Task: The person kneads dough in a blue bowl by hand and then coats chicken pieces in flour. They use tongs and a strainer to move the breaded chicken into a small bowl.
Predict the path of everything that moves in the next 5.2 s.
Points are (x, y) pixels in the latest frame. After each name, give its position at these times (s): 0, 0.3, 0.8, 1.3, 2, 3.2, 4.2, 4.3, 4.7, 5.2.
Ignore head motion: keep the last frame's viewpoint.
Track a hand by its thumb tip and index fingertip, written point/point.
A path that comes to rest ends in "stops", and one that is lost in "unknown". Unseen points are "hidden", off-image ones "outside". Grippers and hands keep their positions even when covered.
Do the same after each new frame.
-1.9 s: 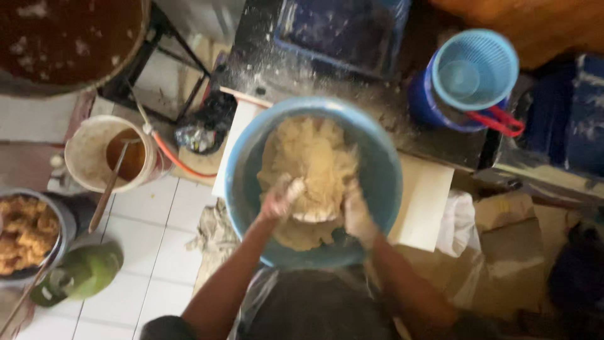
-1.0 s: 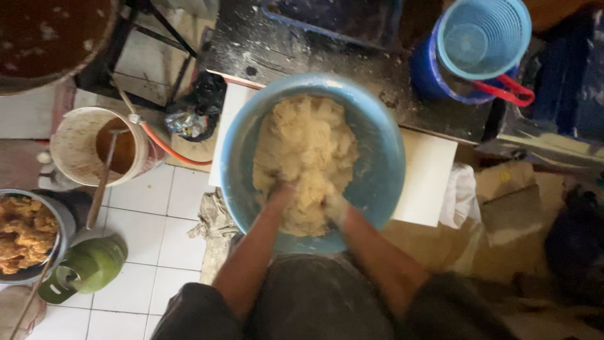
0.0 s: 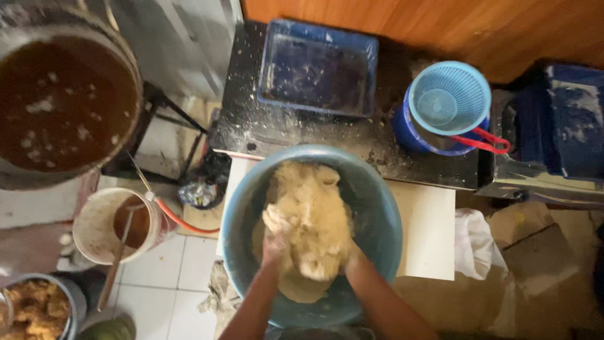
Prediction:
large light blue plastic bowl: (311, 235) (311, 235) (243, 257) (319, 251) (314, 242) (270, 203) (293, 231) (297, 237) (296, 237) (298, 243)
mass of flour and chicken pieces: (308, 225) (281, 240) stops
left hand: (295, 226)/(283, 214) (280, 230)/(270, 213) (246, 250)/(228, 241) (338, 227)/(320, 207) (255, 242)/(250, 241) (276, 218)/(280, 207) (245, 231)/(240, 216) (249, 238)/(241, 223) (255, 238)/(246, 221) (256, 238)/(247, 222)
right hand: (327, 201)/(310, 203) (313, 212)/(296, 215) (282, 218)/(287, 204) (264, 242)/(259, 236) (273, 228)/(270, 219) (271, 205)/(273, 198) (333, 217)/(336, 210) (348, 235)/(353, 228) (346, 244)/(347, 240) (345, 247)/(352, 243)

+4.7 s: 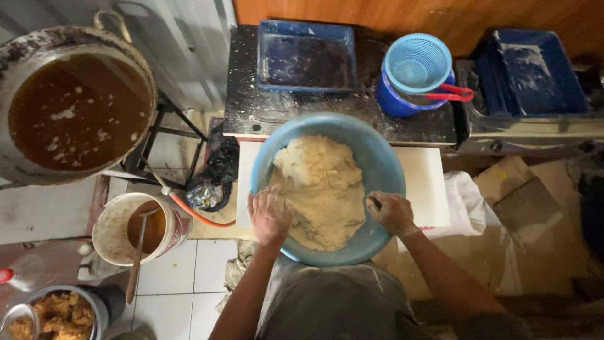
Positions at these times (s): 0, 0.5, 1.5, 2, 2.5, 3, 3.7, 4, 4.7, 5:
large light blue plastic bowl: (327, 189) (328, 195) (331, 199) (330, 198) (329, 196) (333, 192) (329, 192) (329, 192) (321, 192) (315, 187)
left hand: (288, 202)/(278, 187) (287, 204)/(278, 190) (231, 180)/(235, 192) (264, 196)/(228, 187) (248, 203)/(232, 196) (156, 146)/(156, 159) (265, 207)/(244, 196) (260, 206)/(243, 195) (258, 210)/(241, 200) (253, 204)/(232, 194)
right hand: (368, 203)/(368, 200) (367, 206)/(373, 202) (366, 209)/(369, 205) (366, 208)/(370, 203) (366, 206)/(370, 203) (363, 204)/(367, 200) (363, 202)/(367, 199) (362, 205)/(371, 202) (361, 209)/(364, 205) (339, 191)/(343, 192)

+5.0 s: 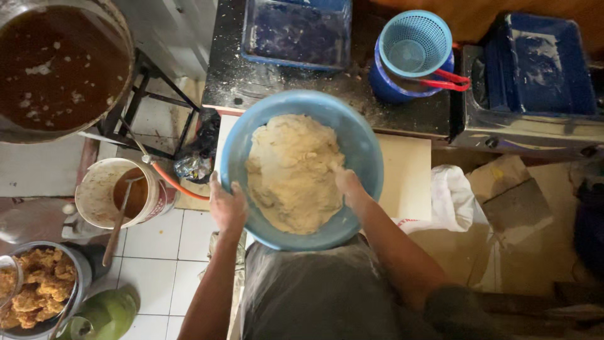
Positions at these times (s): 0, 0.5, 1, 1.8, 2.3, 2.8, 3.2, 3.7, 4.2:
large light blue plastic bowl: (301, 170) (300, 176) (308, 181) (314, 185) (318, 185) (314, 185) (319, 187) (313, 182) (323, 189)
mass of flour and chicken pieces: (295, 173) (292, 173) (293, 173) (298, 186) (300, 184) (293, 188) (299, 191) (300, 182) (298, 191)
left hand: (234, 182)/(213, 170) (232, 180)/(213, 169) (247, 141)/(237, 127) (239, 172)/(227, 168) (268, 130)/(253, 120) (242, 160)/(233, 152) (267, 133)/(265, 125) (266, 136)/(253, 122) (278, 126)/(271, 115)
right hand: (328, 175)/(332, 177) (320, 146)/(313, 148) (316, 146)/(306, 153) (318, 141)/(316, 149) (306, 170)/(294, 178) (302, 142)/(297, 152) (315, 139)/(316, 147) (314, 157)/(311, 161) (289, 167)/(280, 177)

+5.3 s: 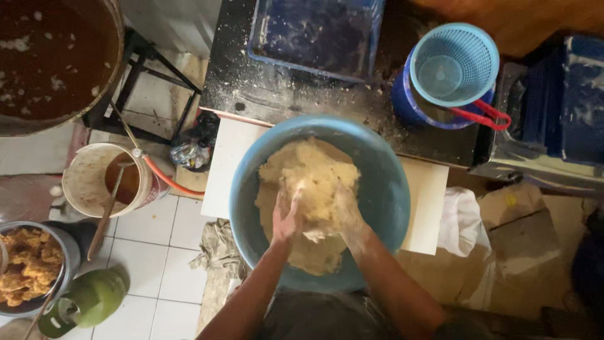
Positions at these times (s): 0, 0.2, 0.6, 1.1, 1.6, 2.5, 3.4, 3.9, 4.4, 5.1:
left hand: (295, 198)/(284, 190) (272, 172)/(247, 167) (299, 187)/(281, 180) (294, 152)/(281, 154) (289, 179)/(275, 177) (303, 149)/(291, 147) (301, 172)/(293, 170) (308, 191)/(302, 187) (314, 203)/(304, 201) (300, 203)/(296, 189)
right hand: (332, 176)/(317, 181) (355, 162)/(343, 165) (324, 176)/(312, 178) (341, 150)/(332, 154) (344, 173)/(336, 177) (331, 143)/(319, 148) (356, 171)/(333, 173) (342, 179)/(322, 179) (327, 194)/(311, 196) (334, 194)/(317, 194)

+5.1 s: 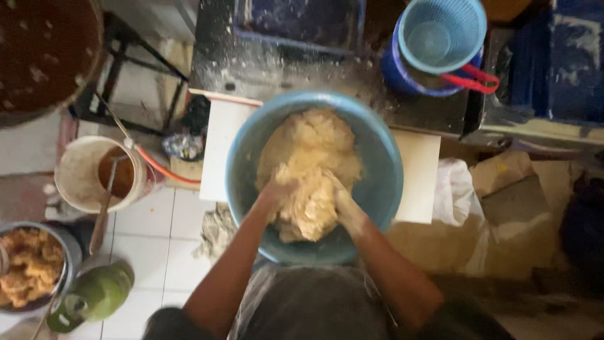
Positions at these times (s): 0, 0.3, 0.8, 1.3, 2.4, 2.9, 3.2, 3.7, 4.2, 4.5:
mass of flour and chicken pieces: (310, 178) (315, 168) (310, 165) (307, 179) (314, 175) (311, 179) (315, 183) (314, 181) (312, 177) (312, 185)
left hand: (298, 187)/(294, 175) (311, 180)/(290, 156) (289, 155)/(282, 149) (282, 144)/(273, 142) (270, 149)/(268, 155) (298, 152)/(289, 150) (288, 145)/(280, 147) (296, 147)/(289, 147) (298, 182)/(293, 178) (298, 180)/(289, 179)
right hand: (330, 173)/(314, 176) (341, 161)/(338, 157) (326, 142)/(309, 147) (340, 139)/(328, 144) (341, 160)/(326, 164) (332, 150)/(312, 155) (361, 142)/(345, 147) (360, 148)/(334, 160) (339, 173)/(317, 174) (340, 176)/(324, 179)

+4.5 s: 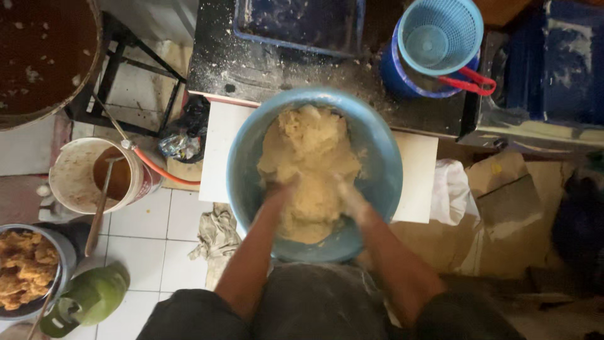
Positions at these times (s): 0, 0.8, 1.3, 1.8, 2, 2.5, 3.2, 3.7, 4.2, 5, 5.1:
mass of flour and chicken pieces: (310, 174) (309, 167) (307, 169) (304, 166) (309, 167) (308, 161) (308, 166) (313, 166) (306, 158) (312, 165) (313, 159)
left hand: (295, 169)/(286, 167) (296, 173)/(292, 170) (272, 136)/(264, 137) (288, 145)/(285, 147) (274, 126)/(273, 129) (271, 132)/(280, 137) (279, 137)/(279, 140) (299, 135)/(299, 139) (296, 113)/(294, 118) (299, 163)/(301, 164) (287, 155)/(289, 156)
right hand: (339, 164)/(322, 168) (325, 167)/(308, 170) (350, 135)/(340, 138) (328, 138)/(313, 142) (346, 125)/(343, 128) (342, 139)/(321, 145) (346, 131)/(325, 138) (330, 141)/(311, 145) (334, 129)/(319, 130) (343, 164)/(320, 164) (354, 161)/(335, 162)

